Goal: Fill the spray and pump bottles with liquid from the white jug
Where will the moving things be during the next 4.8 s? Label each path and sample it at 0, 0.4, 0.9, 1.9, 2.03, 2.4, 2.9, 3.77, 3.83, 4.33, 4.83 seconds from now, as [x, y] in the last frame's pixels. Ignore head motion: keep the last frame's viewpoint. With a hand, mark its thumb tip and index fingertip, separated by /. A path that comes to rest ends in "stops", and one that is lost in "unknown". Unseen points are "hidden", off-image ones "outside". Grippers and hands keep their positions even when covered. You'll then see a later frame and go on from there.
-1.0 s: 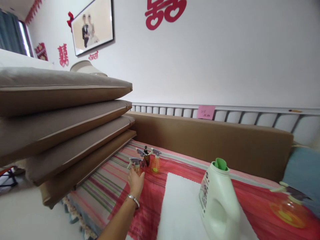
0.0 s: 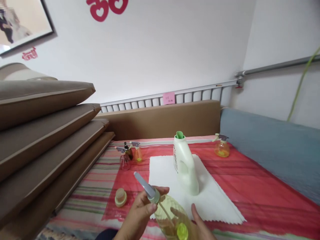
tall textured yellow spray bottle: [171, 219] [180, 223] [173, 239] [179, 215] [171, 212] [168, 205] [166, 205] [167, 206] [168, 206] [170, 208] [172, 207]
grey trigger spray head: [146, 187] [141, 191] [132, 198] [134, 195] [151, 198] [158, 198] [157, 197] [161, 195] [161, 194] [163, 191] [166, 190]
white jug with green spout: [186, 165] [186, 165] [186, 165] [186, 165] [186, 165] [186, 165] [185, 165] [200, 183] [201, 185] [217, 205] [219, 198]
left hand: [156, 205]/[161, 191] [158, 189]/[156, 197] [150, 196]/[149, 207] [152, 195]/[147, 182] [166, 200]/[159, 184] [166, 203]/[162, 191] [166, 202]/[162, 189] [169, 203]/[167, 192] [169, 202]/[167, 193] [173, 203]/[168, 199] [174, 203]/[169, 201]
right hand: [191, 201]/[165, 209] [195, 235]/[186, 205] [195, 234]/[176, 213] [179, 234]/[184, 204] [173, 231]/[175, 198] [169, 220]/[167, 192] [190, 168]/[193, 167] unknown

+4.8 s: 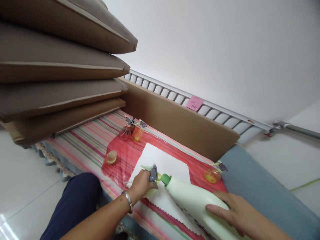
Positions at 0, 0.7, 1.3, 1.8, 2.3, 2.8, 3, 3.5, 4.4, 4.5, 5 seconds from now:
white jug with green spout: [204, 208] [207, 206] [208, 205] [208, 205] [208, 205] [208, 205] [209, 206] [209, 206] [202, 213] [201, 213] [196, 175]
right hand: [204, 203]/[209, 211] [206, 197]/[211, 205] [205, 198]/[213, 205] [204, 198]/[214, 205] [204, 197]/[214, 205] [205, 197]/[213, 204] [205, 198]/[213, 204] [206, 199]/[214, 205] [202, 202]/[209, 210] [204, 201]/[210, 211] [203, 173]/[205, 181]

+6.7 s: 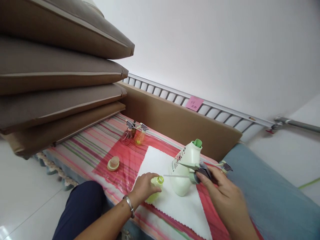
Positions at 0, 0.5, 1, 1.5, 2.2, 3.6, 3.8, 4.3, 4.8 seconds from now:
grey trigger spray head: [200, 172] [164, 172] [164, 171] [165, 172] [166, 175] [169, 175] stops
right hand: [198, 172]/[197, 171] [162, 172]/[162, 174] [162, 171]/[162, 172] [162, 172]/[162, 173] [163, 180]/[163, 174] [163, 180]/[164, 174] [161, 180]/[163, 175] stops

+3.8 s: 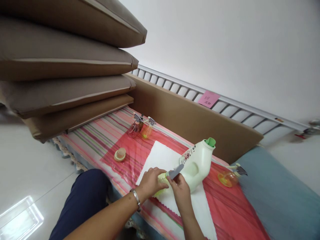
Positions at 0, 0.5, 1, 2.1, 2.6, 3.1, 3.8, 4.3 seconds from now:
left hand: [169, 188]/[167, 172] [170, 185]/[167, 173] [170, 186]/[167, 173] [166, 181]/[168, 166] [167, 182]/[168, 166] [166, 181]/[168, 166] [163, 181]/[162, 162] [162, 181]/[162, 162]

